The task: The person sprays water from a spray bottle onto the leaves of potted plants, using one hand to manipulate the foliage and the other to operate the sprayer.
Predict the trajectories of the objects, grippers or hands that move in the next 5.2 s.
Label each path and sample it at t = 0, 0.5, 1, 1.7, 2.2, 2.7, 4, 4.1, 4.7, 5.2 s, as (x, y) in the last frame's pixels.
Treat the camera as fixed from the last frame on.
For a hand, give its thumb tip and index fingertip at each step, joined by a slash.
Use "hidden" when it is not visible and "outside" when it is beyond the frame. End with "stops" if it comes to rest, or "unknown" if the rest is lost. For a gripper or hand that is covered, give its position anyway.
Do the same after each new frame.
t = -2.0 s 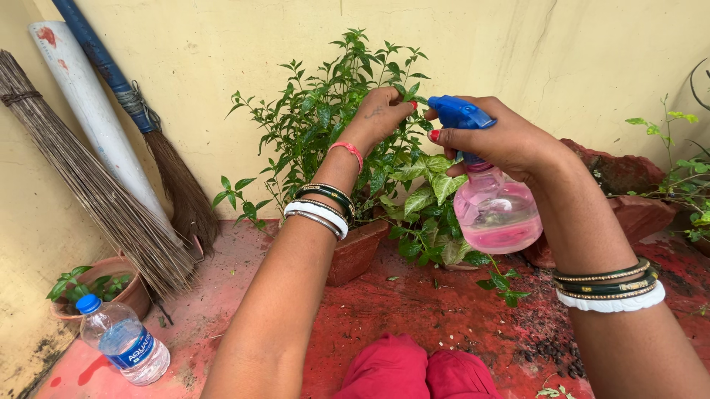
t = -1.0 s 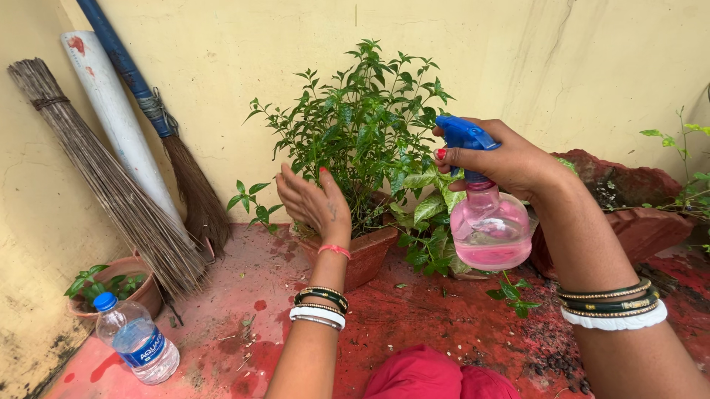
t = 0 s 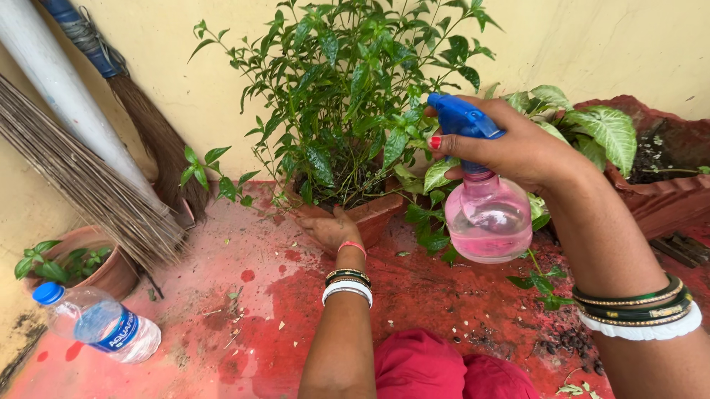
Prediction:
pink spray bottle with blue trigger head: (485, 199) (470, 207) (484, 204) (489, 202) (477, 205) (470, 206) (480, 227) (488, 229) (527, 202) (541, 172)
bushy green plant in a square terracotta pot: (346, 155) (342, 163) (344, 164) (328, 157) (325, 159) (324, 163) (314, 166) stops
left hand: (338, 208)/(291, 220) (334, 213)/(289, 223) (326, 214)/(280, 216) (292, 206)/(269, 193) (319, 214)/(271, 234) (312, 219)/(266, 232) (231, 156)/(244, 158) (230, 127)/(243, 127) (388, 45)/(356, 31) (388, 35)/outside
right hand: (439, 144)/(435, 111) (430, 156)/(431, 122) (442, 154)/(434, 126) (448, 157)/(451, 125) (435, 159)/(433, 131) (423, 163)/(421, 133) (427, 173)/(418, 140) (431, 175)/(421, 137) (466, 127)/(458, 87) (472, 94)/(469, 51)

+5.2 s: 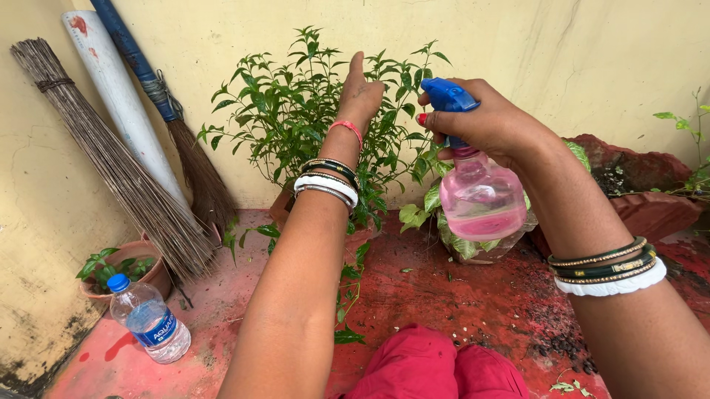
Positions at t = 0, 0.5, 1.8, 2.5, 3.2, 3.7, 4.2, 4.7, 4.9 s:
pink spray bottle with blue trigger head: (478, 177) (467, 185) (462, 232) (461, 233) (457, 235) (420, 206) (432, 197) (483, 201) (487, 206)
left hand: (377, 89)/(356, 58) (398, 84)/(386, 77) (382, 131)/(383, 138) (377, 150)/(375, 159) (363, 166)/(365, 168) (348, 148)/(360, 155) (346, 135)/(357, 131) (392, 141)/(396, 141) (395, 143)/(401, 140)
right hand: (424, 124)/(425, 98) (409, 132)/(407, 112) (403, 197)/(393, 176) (407, 196)/(397, 167) (402, 201)/(394, 184) (378, 171)/(373, 146) (419, 142)/(410, 132) (457, 154)/(449, 147) (448, 161)/(441, 154)

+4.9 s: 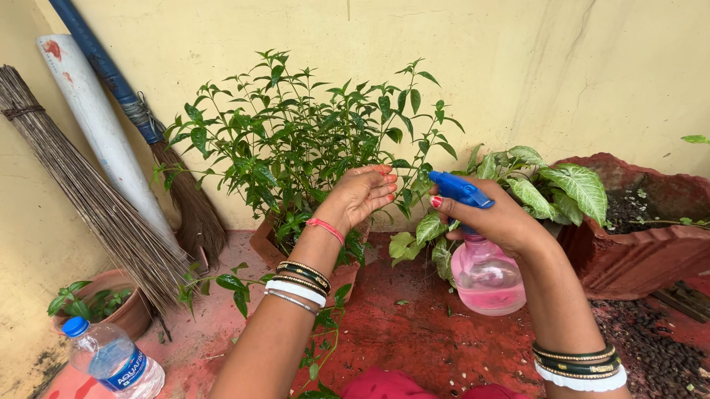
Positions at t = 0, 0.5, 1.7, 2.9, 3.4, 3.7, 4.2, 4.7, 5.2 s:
pink spray bottle with blue trigger head: (484, 258) (463, 254) (484, 266) (470, 243) (457, 245) (439, 251) (402, 263) (405, 266) (427, 262)
left hand: (384, 173)/(391, 169) (386, 175)/(383, 187) (354, 114)/(377, 125) (360, 98)/(385, 114) (345, 102)/(349, 112) (275, 103)/(286, 120) (279, 177)/(262, 167) (295, 176)/(291, 162) (312, 170)/(303, 141)
right hand: (437, 205)/(431, 193) (395, 211)/(393, 202) (419, 205)/(423, 202) (412, 178)/(414, 161) (399, 181)/(400, 156) (380, 193)/(391, 162) (331, 218)/(328, 182) (334, 220)/(330, 186) (366, 212)/(364, 178)

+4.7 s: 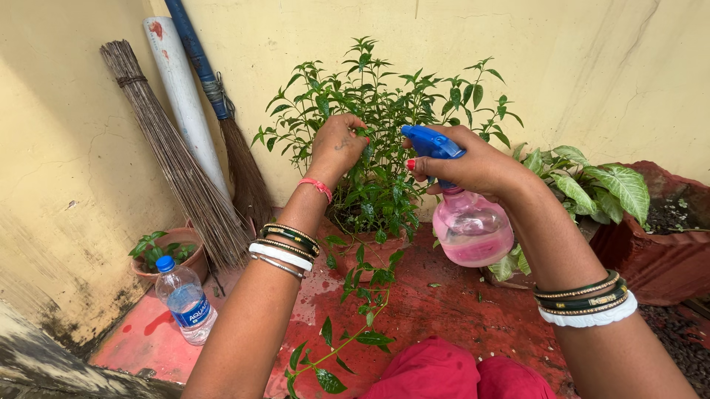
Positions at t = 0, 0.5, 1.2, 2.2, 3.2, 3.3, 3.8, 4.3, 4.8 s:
pink spray bottle with blue trigger head: (467, 213) (486, 211) (525, 217) (555, 217) (554, 210) (555, 203) (582, 172) stops
left hand: (366, 142)/(363, 131) (384, 136)/(379, 111) (426, 120)/(426, 108) (454, 88)/(454, 108) (453, 74)/(466, 100) (453, 66)/(471, 96) (491, 35)/(491, 38) (506, 48)/(492, 54) (520, 60)/(515, 68)
right hand: (411, 167)/(406, 144) (439, 163)/(435, 140) (478, 157)/(473, 141) (512, 148)/(512, 142) (515, 144)/(509, 132) (522, 138)/(516, 125) (545, 105)/(541, 97) (547, 102)/(543, 91) (547, 111)/(542, 98)

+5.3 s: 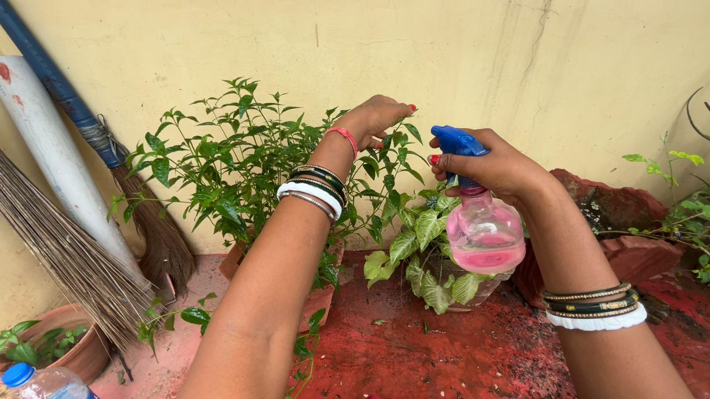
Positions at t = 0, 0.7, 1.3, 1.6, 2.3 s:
pink spray bottle with blue trigger head: (481, 216) (509, 237) (520, 243) (516, 252) (503, 268)
left hand: (415, 108)/(405, 120) (411, 147)/(403, 143) (406, 152)/(406, 143) (398, 152)/(398, 143) (384, 172)/(387, 175)
right hand: (438, 161)/(435, 143) (441, 181)/(436, 170) (451, 188)/(439, 176) (444, 194)/(435, 184) (436, 217)/(429, 204)

